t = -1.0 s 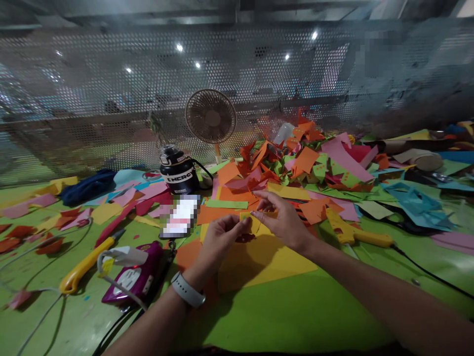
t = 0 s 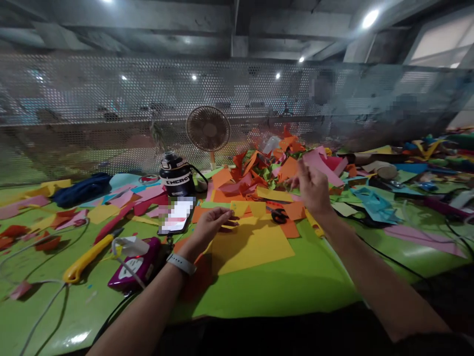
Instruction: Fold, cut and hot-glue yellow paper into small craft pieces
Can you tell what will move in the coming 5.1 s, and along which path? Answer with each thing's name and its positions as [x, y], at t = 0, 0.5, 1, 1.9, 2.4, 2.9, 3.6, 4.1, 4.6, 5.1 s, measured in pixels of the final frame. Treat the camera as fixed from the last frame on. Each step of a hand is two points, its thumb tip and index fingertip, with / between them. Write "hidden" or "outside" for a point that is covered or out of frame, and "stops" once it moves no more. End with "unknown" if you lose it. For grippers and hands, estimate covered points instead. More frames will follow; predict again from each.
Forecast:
small folded yellow paper piece: [247, 209] [247, 209] [244, 207] [240, 202] [240, 201] [241, 201] [241, 201] [242, 201] [242, 201] [239, 197]
yellow hot glue gun: [315, 225] [315, 225] [337, 215] [266, 208] [265, 207] [266, 208] [265, 208] stops
right hand: [296, 161]/[296, 181] [337, 208]/[335, 205] [342, 223]/[330, 208] [253, 219]/[259, 225] [251, 219]/[262, 226] [252, 218]/[260, 225] [251, 219]/[260, 227] [251, 219]/[260, 227] [252, 219]/[257, 225] [256, 217]/[262, 216]

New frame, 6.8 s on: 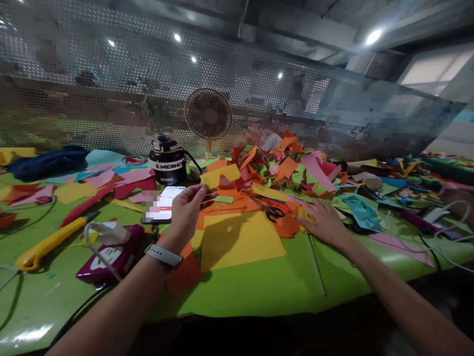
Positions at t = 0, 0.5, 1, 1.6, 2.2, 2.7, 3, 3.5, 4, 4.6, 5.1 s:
small folded yellow paper piece: [220, 176] [218, 177] [217, 178] [219, 178] [225, 189] [233, 194] [231, 193] [231, 194] [235, 197] [243, 203] [238, 210]
left hand: [210, 187]/[207, 188] [208, 186]/[206, 189] [207, 185]/[207, 189] [210, 186]/[211, 189] [219, 192]/[217, 197] [230, 199]/[229, 203] [230, 200]/[230, 203] [231, 201]/[231, 202] [234, 202]/[232, 204] [242, 208]/[236, 207] [245, 216]/[237, 204]
right hand: [295, 217]/[302, 202] [292, 221]/[301, 199] [246, 220]/[245, 202] [218, 229]/[221, 213] [261, 184]/[240, 185] unknown

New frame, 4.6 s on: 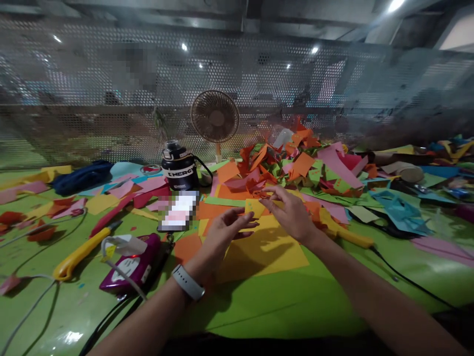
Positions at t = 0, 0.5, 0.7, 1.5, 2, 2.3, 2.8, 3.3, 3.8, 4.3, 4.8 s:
small folded yellow paper piece: [255, 209] [251, 216] [250, 217] [251, 219] [257, 210] [258, 214] [266, 212] [255, 217] [249, 224] [251, 213] [258, 209]
left hand: [254, 215]/[248, 212] [258, 224]/[249, 209] [258, 225]/[250, 209] [258, 232]/[251, 210] [237, 203]/[237, 214] [249, 212]/[248, 219] [249, 215]/[245, 221] [249, 216]/[248, 223] [245, 216]/[238, 229] [236, 202]/[235, 219] [244, 211]/[239, 218]
right hand: [261, 200]/[261, 193] [256, 208]/[253, 198] [257, 208]/[254, 197] [258, 209]/[253, 195] [264, 197]/[260, 198] [261, 201]/[259, 205] [292, 173]/[288, 193] [254, 208]/[259, 216] [250, 217]/[253, 222] [257, 204]/[262, 215] [281, 181]/[279, 196]

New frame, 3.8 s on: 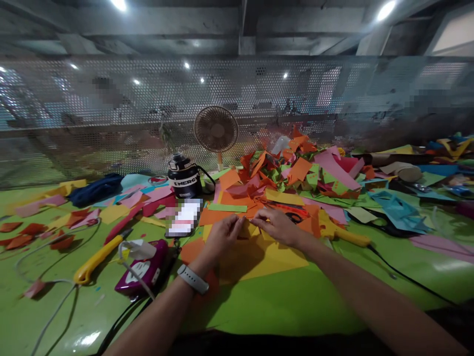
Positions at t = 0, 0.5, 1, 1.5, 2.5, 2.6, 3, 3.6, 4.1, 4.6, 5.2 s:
small folded yellow paper piece: [249, 227] [251, 217] [257, 212] [254, 210] [269, 228] [270, 229] [279, 171] [262, 231] [262, 243] stops
yellow hot glue gun: [330, 228] [330, 228] [330, 228] [330, 228] [330, 228] [330, 228] [330, 228] [330, 228] [330, 228] [330, 228] [337, 215]
left hand: [245, 220]/[239, 232] [236, 207]/[236, 223] [244, 214]/[240, 222] [241, 213]/[239, 221] [252, 225]/[249, 234] [249, 222]/[247, 231] [247, 214]/[245, 221] [190, 190]/[198, 214] [206, 193]/[211, 198] [224, 201]/[223, 207] [253, 250]/[252, 228]
right hand: [250, 220]/[253, 226] [256, 208]/[262, 219] [277, 186]/[276, 200] [295, 170]/[293, 174] [281, 227]/[288, 233] [284, 231]/[290, 234] [284, 177]/[296, 185] [274, 226]/[281, 228] [296, 202]/[297, 209] [341, 229]/[333, 219] [340, 223]/[334, 212]

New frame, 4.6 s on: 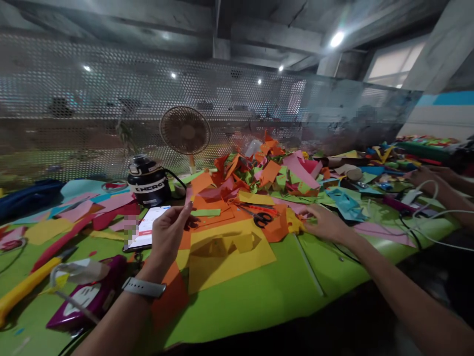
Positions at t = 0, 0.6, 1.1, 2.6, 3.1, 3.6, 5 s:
small folded yellow paper piece: [233, 243] [233, 243] [233, 243] [233, 243] [232, 212] [217, 213] [211, 217]
yellow hot glue gun: [295, 222] [300, 211] [292, 208] [243, 219] [258, 196] [264, 200] [254, 212]
left hand: [193, 205]/[193, 212] [225, 252]/[225, 230] [229, 223]/[230, 221] [240, 260]/[230, 278] [245, 225]/[240, 222] [229, 216]/[224, 218] [228, 217]/[225, 212]
right hand: [304, 223]/[298, 215] [304, 218]/[299, 208] [299, 216]/[292, 206] [241, 232]/[243, 225] [245, 209]/[241, 200] [252, 208]/[248, 204] [243, 223]/[238, 217]

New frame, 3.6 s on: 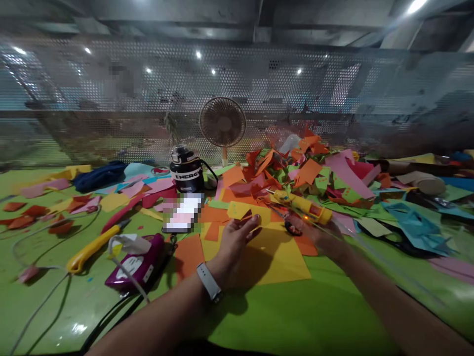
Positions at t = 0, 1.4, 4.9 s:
yellow hot glue gun: [306, 208] [290, 219] [283, 226]
right hand: [288, 214]/[283, 208] [275, 229]/[269, 221] [279, 236]/[286, 239]

